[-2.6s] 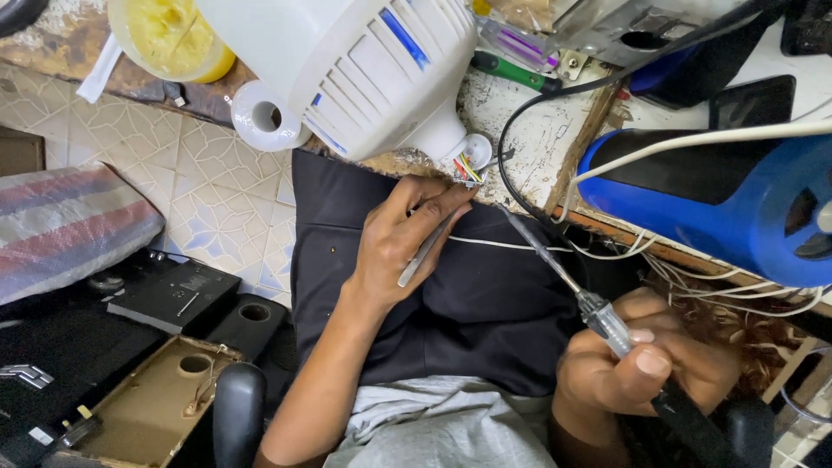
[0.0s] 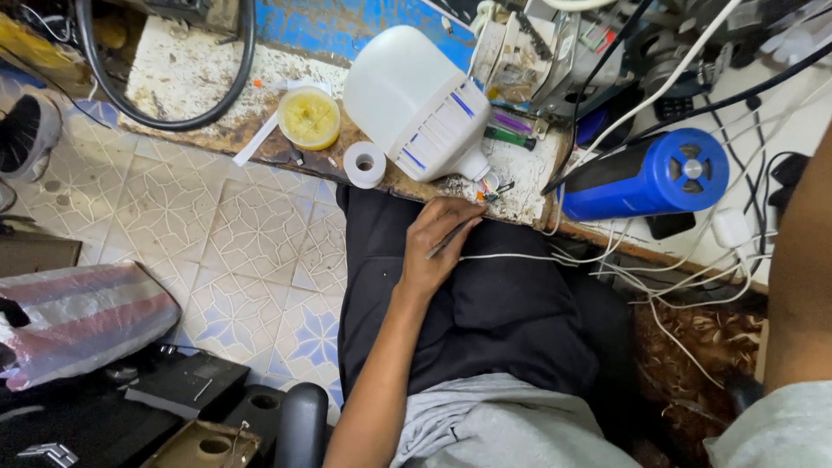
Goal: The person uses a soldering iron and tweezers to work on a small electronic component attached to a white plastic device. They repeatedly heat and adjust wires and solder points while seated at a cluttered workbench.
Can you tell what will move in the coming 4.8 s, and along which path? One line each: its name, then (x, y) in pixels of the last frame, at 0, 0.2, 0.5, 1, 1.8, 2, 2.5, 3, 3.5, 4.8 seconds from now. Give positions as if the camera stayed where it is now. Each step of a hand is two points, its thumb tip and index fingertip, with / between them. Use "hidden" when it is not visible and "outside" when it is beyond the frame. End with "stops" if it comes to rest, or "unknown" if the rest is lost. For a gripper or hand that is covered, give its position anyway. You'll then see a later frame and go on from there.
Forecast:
metal tweezers: (451, 235) (448, 235) (445, 232) (448, 228) (437, 219) stops
left hand: (479, 216)/(487, 205) (479, 214)/(484, 206) (475, 211)/(482, 202) (477, 207)/(484, 200) (461, 210)/(466, 197) stops

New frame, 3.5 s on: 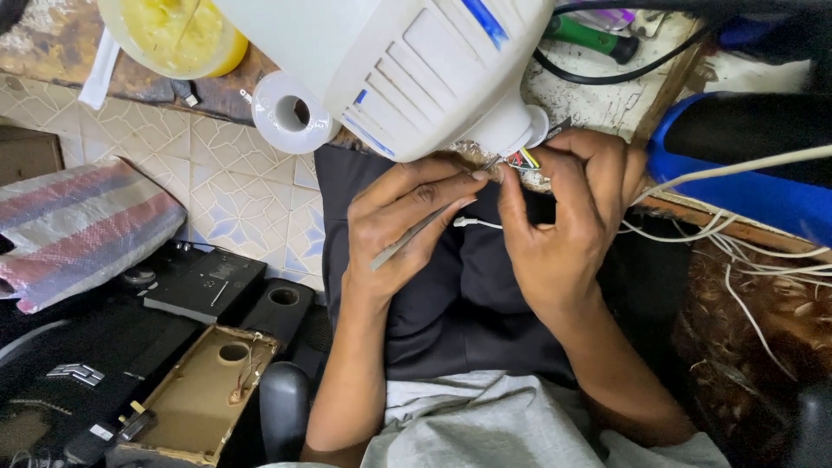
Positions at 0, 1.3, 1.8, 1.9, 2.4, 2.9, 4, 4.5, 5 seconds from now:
metal tweezers: (424, 222) (418, 220) (426, 225) (425, 224) (425, 220) (431, 220) (442, 222) (438, 220) (425, 217)
left hand: (469, 198)/(479, 179) (463, 197)/(472, 175) (467, 197)/(480, 176) (466, 196)/(481, 177) (469, 193)/(478, 173) (475, 193)/(487, 172) (483, 190)/(495, 165) (480, 193)/(495, 170) (470, 191)/(482, 170)
right hand: (510, 158)/(528, 157) (497, 155)/(532, 155) (502, 162)/(527, 150) (502, 163)/(529, 150) (499, 160)/(532, 148) (501, 160)/(529, 144) (503, 161)/(537, 144) stops

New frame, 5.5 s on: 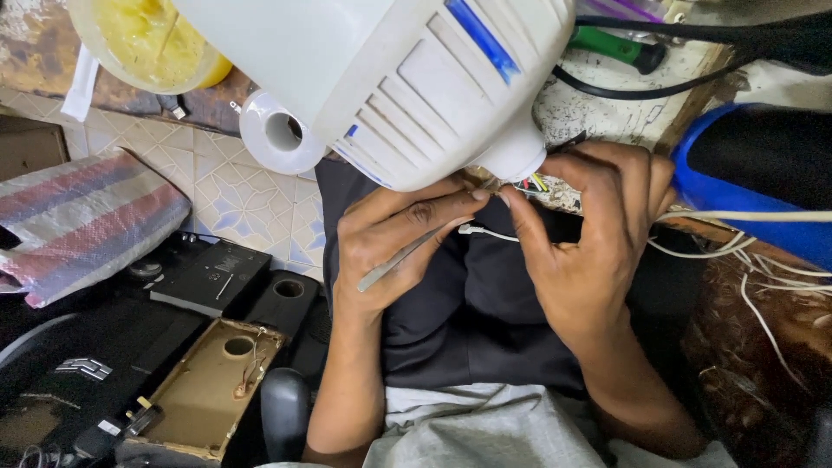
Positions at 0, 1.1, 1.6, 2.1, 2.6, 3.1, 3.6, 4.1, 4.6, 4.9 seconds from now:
metal tweezers: (420, 241) (416, 230) (412, 231) (413, 233) (408, 238) (412, 245) (419, 257) (417, 259) (425, 269) (437, 268)
left hand: (467, 216)/(477, 197) (458, 218)/(471, 197) (454, 218)/(470, 200) (455, 225)/(472, 208) (443, 234)/(467, 211) (449, 236)/(468, 219) (458, 239)/(478, 226) (454, 241)/(479, 228) (454, 243)/(486, 233) (459, 239)/(493, 229)
right hand: (507, 183)/(548, 169) (508, 186)/(548, 171) (505, 187)/(547, 173) (503, 192)/(545, 184) (562, 227)/(558, 185) (544, 217)/(555, 183) (539, 211)/(548, 192) (551, 233)/(554, 221) (530, 201)/(535, 199) (542, 217)/(531, 208)

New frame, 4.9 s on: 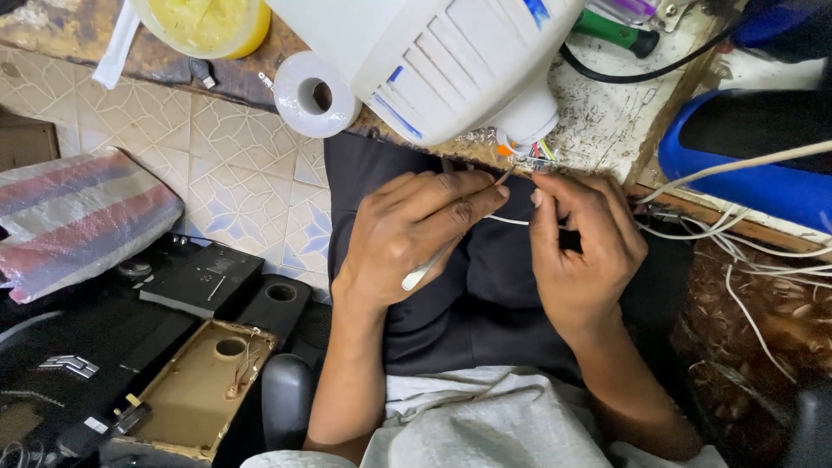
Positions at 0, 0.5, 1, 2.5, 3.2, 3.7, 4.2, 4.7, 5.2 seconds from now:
left hand: (473, 204)/(506, 193) (478, 220)/(509, 194) (477, 221)/(508, 195) (477, 220)/(508, 193) (480, 222)/(505, 198) (481, 223)/(503, 199) (481, 227)/(505, 205) (482, 225)/(508, 203) (478, 215)/(505, 203)
right hand: (550, 186)/(539, 178) (548, 190)/(540, 180) (545, 188)/(539, 178) (541, 189)/(533, 179) (537, 189)/(526, 184) (520, 191)/(519, 190) (526, 193)/(519, 186) (539, 195)/(535, 182) (562, 166)/(555, 155)

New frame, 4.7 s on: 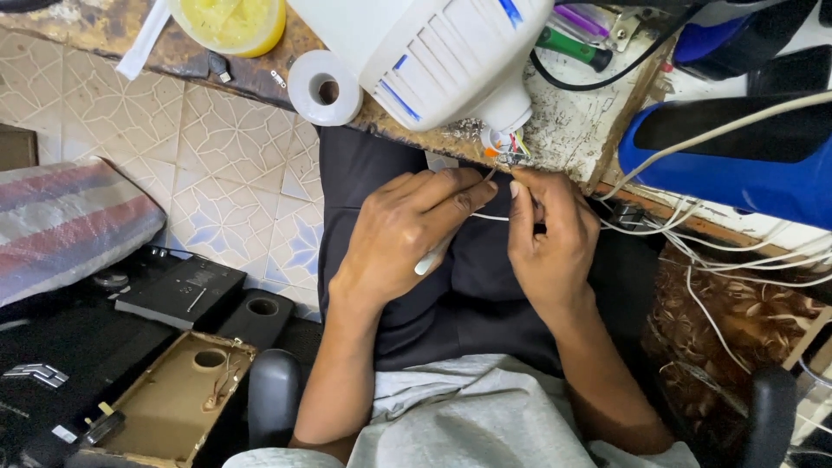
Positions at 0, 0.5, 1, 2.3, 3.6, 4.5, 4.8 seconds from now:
metal tweezers: (455, 221) (444, 215) (432, 204) (425, 189) (441, 176) stops
left hand: (471, 207)/(494, 187) (468, 195)/(491, 185) (463, 190)/(483, 178) (466, 170)/(478, 164) (482, 173)/(482, 172) stops
right hand: (520, 184)/(516, 173) (540, 156)/(533, 147) (531, 155)/(531, 136) (525, 152)/(525, 150) (519, 168)/(521, 167) (512, 171)/(511, 180) (511, 170)/(509, 178)

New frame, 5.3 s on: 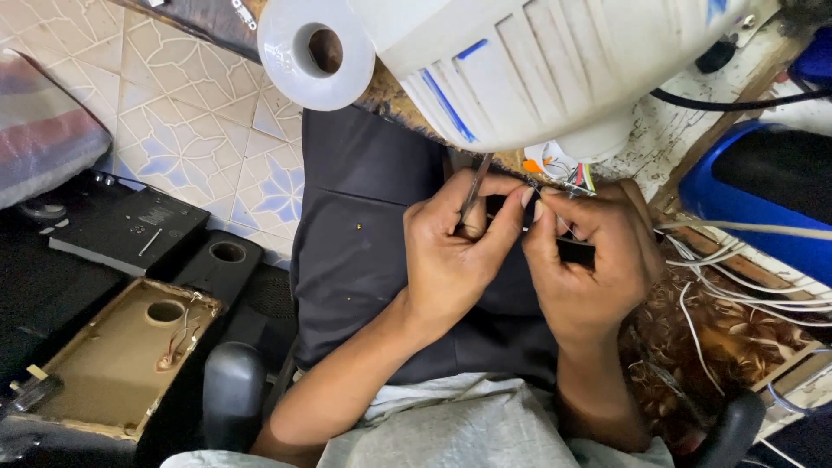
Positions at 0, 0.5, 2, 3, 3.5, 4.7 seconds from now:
metal tweezers: (474, 191) (477, 193) (482, 199) (483, 190) (483, 197) (498, 206)

